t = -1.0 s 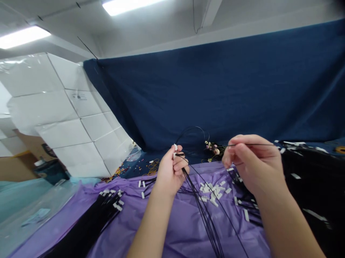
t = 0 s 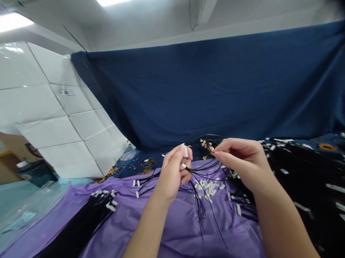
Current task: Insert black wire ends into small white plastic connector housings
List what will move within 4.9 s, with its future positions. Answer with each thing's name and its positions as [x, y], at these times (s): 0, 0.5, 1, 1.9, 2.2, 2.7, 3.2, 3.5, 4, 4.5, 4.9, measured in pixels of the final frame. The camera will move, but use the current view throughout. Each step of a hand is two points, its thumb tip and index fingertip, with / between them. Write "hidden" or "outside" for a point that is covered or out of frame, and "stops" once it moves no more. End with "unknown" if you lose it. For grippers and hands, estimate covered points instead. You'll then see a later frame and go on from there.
black wire harness with white connectors: [193, 166] [194, 167] [195, 168] [196, 175] [196, 174] [184, 160] [178, 158] [181, 159] [191, 161] [194, 161] [195, 161]
left hand: [187, 144]/[190, 159] [189, 146]/[190, 162] [190, 148]/[190, 165] [196, 153]/[193, 169] [194, 150]/[193, 167] [171, 137]/[175, 148] [165, 137]/[168, 147] [170, 138]/[173, 150] [182, 141]/[185, 156] [185, 142]/[191, 154] [186, 142]/[192, 153]
right hand: [213, 152]/[215, 160] [214, 155]/[214, 160] [218, 153]/[214, 159] [205, 156]/[203, 161] [202, 155]/[200, 158] [201, 161]/[198, 161] [209, 160]/[208, 165] [228, 135]/[227, 132] [219, 146]/[215, 144] [214, 156]/[214, 161] [217, 155]/[216, 160]

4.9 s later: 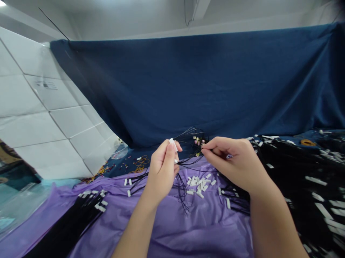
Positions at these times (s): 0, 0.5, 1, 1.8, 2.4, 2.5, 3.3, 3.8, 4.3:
black wire harness with white connectors: [184, 159] [184, 161] [186, 169] [190, 176] [184, 162] [179, 160] [173, 159] [170, 164] [170, 165]
left hand: [175, 140]/[181, 151] [175, 140]/[179, 155] [182, 147]/[184, 164] [189, 153]/[191, 171] [174, 141]/[173, 157] [167, 139]/[166, 153] [154, 138]/[157, 147] stops
right hand: [207, 153]/[205, 157] [208, 151]/[205, 154] [198, 152]/[199, 151] [199, 154]/[196, 155] [208, 146]/[215, 143] [206, 156]/[215, 162] [178, 175]/[192, 184] [174, 183]/[189, 192] [169, 188]/[178, 195]

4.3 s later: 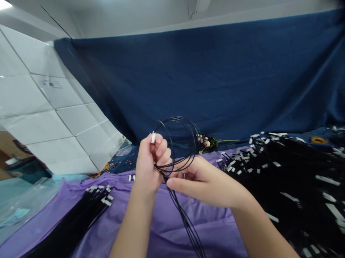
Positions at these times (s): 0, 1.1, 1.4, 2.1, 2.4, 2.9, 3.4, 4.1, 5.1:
black wire harness with white connectors: [171, 162] [166, 158] [168, 159] [171, 161] [172, 162] [173, 162] [172, 159] [180, 162] [179, 166]
left hand: [157, 135]/[157, 145] [160, 137]/[160, 142] [161, 138]/[162, 143] [162, 136]/[161, 141] [160, 136]/[162, 142] [161, 137]/[163, 142] [160, 136]/[161, 140] [164, 134]/[169, 142] [165, 135]/[173, 147]
right hand: [170, 185]/[179, 192] [175, 167]/[176, 171] [174, 169]/[177, 176] [173, 169]/[178, 181] [173, 175]/[174, 181] [177, 168]/[175, 175] [190, 140]/[190, 135] [215, 139]/[211, 136] [195, 151]/[188, 152]

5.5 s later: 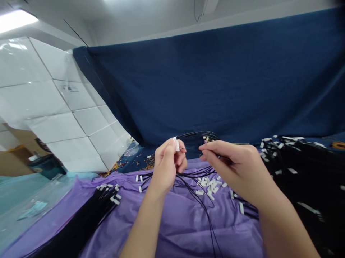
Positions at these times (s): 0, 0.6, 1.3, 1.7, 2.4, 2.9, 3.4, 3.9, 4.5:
black wire harness with white connectors: [190, 169] [190, 169] [190, 170] [191, 171] [197, 176] [200, 179] [201, 179] [207, 182] [189, 165]
left hand: [176, 138]/[183, 150] [179, 138]/[183, 152] [181, 140]/[179, 156] [181, 139]/[182, 154] [187, 140]/[191, 155] [190, 142]/[196, 155] [189, 141]/[196, 153] [198, 142]/[197, 160] [166, 134]/[176, 144]
right hand: [206, 153]/[199, 152] [208, 155]/[198, 156] [211, 153]/[197, 150] [202, 152]/[197, 151] [197, 153]/[194, 153] [203, 152]/[199, 154] [203, 152]/[197, 155] [203, 152]/[199, 155] [213, 148]/[209, 143]

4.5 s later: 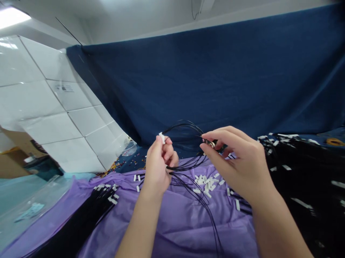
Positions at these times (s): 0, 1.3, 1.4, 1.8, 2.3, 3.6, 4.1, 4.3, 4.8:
black wire harness with white connectors: [182, 163] [175, 159] [176, 159] [176, 160] [181, 162] [190, 168] [193, 171] stops
left hand: [160, 133]/[170, 143] [154, 131]/[163, 140] [154, 131]/[163, 140] [155, 131]/[164, 140] [161, 132]/[171, 140] [176, 137]/[186, 146] [181, 139]/[184, 157] stops
right hand: [206, 147]/[201, 142] [185, 177]/[178, 174] [189, 165]/[182, 170] [221, 123]/[217, 125] [206, 139]/[206, 139] [190, 149]/[190, 149] [195, 149]/[189, 154] stops

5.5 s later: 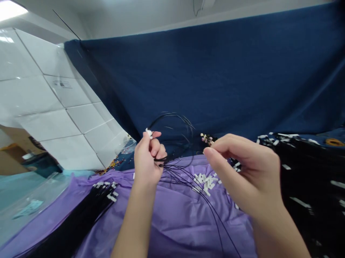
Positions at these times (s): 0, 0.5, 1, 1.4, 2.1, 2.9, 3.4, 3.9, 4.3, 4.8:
black wire harness with white connectors: [172, 158] [166, 156] [170, 158] [171, 159] [162, 154] [175, 157] [172, 156] [181, 161] stops
left hand: [148, 130]/[159, 135] [151, 135]/[157, 136] [156, 136]/[163, 137] [159, 138]/[163, 141] [159, 137]/[159, 138] [156, 135]/[164, 138] [154, 137]/[160, 138] [159, 133]/[172, 140] [159, 134]/[174, 141] [160, 133]/[175, 141]
right hand: [208, 151]/[212, 167] [177, 177]/[178, 182] [176, 175]/[171, 179] [172, 178]/[172, 188] [173, 164]/[182, 168] [209, 139]/[208, 140] [237, 130]/[237, 117] [202, 149]/[194, 145] [200, 149]/[194, 151] [201, 146]/[196, 149]

